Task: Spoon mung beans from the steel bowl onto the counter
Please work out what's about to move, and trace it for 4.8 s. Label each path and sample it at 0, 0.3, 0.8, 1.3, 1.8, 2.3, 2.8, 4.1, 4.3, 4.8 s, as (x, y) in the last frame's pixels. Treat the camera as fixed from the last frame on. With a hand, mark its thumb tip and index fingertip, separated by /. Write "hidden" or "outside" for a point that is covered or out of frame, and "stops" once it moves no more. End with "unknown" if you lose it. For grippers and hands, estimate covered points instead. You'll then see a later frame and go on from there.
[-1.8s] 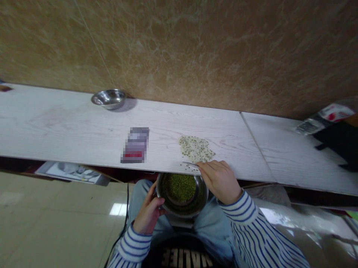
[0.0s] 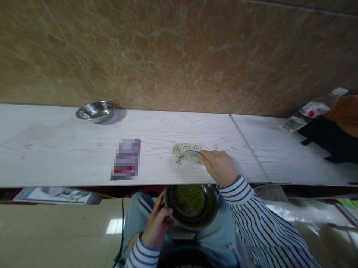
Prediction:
steel bowl of mung beans: (191, 203) (192, 204) (195, 205) (195, 206) stops
small metal knife: (194, 154) (198, 156) (216, 152) (203, 164) (217, 168) (220, 174) (221, 180) (212, 181) (209, 180) (209, 180)
left hand: (172, 208)/(166, 190) (173, 209)/(168, 191) (176, 211)/(170, 192) (176, 213)/(171, 194) stops
right hand: (202, 156)/(200, 153) (207, 160)/(203, 157) (223, 158)/(221, 154) (210, 171)/(207, 166) (225, 173)/(222, 168) (229, 181)/(226, 175) (230, 190)/(225, 182) (222, 188)/(217, 181) stops

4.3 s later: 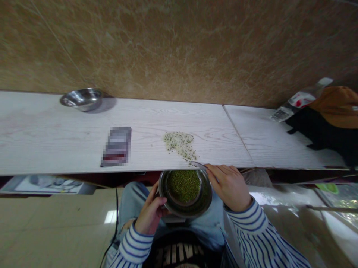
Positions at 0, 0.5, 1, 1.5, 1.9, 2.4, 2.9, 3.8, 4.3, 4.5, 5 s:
small metal knife: (199, 165) (198, 165) (195, 167) (195, 164) (199, 155) (191, 161) (195, 161) (190, 164) (189, 169) (189, 165) (193, 163)
right hand: (209, 171)/(205, 166) (208, 170)/(204, 166) (205, 174)/(201, 169) (205, 169)/(201, 165) (207, 159)/(204, 155) (201, 166)/(196, 161) (205, 166)/(200, 162) (201, 169)/(196, 164) (200, 173)/(194, 168) (199, 171)/(194, 166) (202, 168)/(199, 164)

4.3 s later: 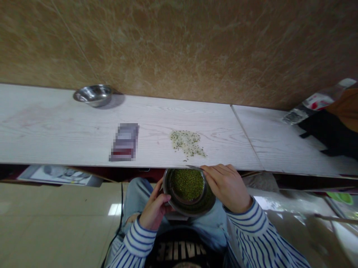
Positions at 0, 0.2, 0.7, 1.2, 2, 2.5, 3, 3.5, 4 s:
small metal knife: (195, 168) (195, 165) (199, 163) (194, 162) (194, 166) (191, 148) (198, 135) (193, 147) (208, 154)
right hand: (206, 173)/(200, 168) (206, 171)/(200, 166) (209, 169)/(205, 164) (203, 168)/(200, 163) (203, 170)/(198, 165) (199, 150)/(195, 146) (206, 139)/(203, 136) (202, 152)/(198, 148) (216, 159)/(213, 155)

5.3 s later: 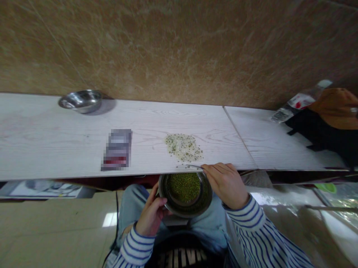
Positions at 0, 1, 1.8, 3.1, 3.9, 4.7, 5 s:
steel bowl of mung beans: (185, 192) (189, 193) (185, 193) (181, 191) (176, 194) (177, 191) (175, 190)
small metal knife: (195, 166) (201, 173) (193, 171) (187, 164) (187, 163) (175, 132) (168, 131)
left hand: (167, 198)/(163, 182) (170, 198)/(166, 181) (166, 199)/(162, 182) (162, 199)/(158, 181) (157, 202)/(152, 184) (158, 196)/(154, 180) (156, 195)/(153, 180)
right hand: (206, 171)/(201, 167) (212, 179)/(206, 174) (203, 177)/(198, 172) (194, 168)/(191, 164) (196, 165)/(193, 162) (183, 132)/(182, 132) (176, 129)/(176, 131)

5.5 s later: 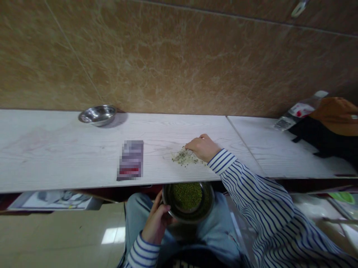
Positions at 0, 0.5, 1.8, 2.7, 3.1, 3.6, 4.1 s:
steel bowl of mung beans: (188, 200) (188, 200) (186, 201) (182, 202) stops
small metal knife: (183, 150) (188, 161) (189, 164) (173, 159) (167, 158) (178, 168) (178, 171)
left hand: (170, 205)/(165, 189) (171, 208)/(166, 191) (168, 209)/(163, 191) (163, 209)/(158, 192) (161, 210)/(157, 193) (164, 211)/(159, 193) (164, 212)/(160, 194)
right hand: (191, 147)/(185, 149) (196, 157)/(190, 159) (198, 166)/(194, 162) (183, 162)/(179, 160) (177, 157)/(174, 157) (187, 161)/(181, 162) (188, 165)/(182, 166)

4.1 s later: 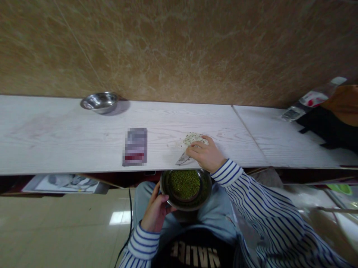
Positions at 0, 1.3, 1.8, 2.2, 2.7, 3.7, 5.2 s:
small metal knife: (183, 159) (194, 164) (191, 163) (188, 168) (190, 160) (170, 151) (200, 158)
right hand: (192, 153)/(187, 154) (205, 167)/(199, 163) (202, 167)/(196, 162) (200, 172)/(193, 167) (200, 165)/(195, 159) (179, 150)/(177, 150) (210, 164)/(205, 157)

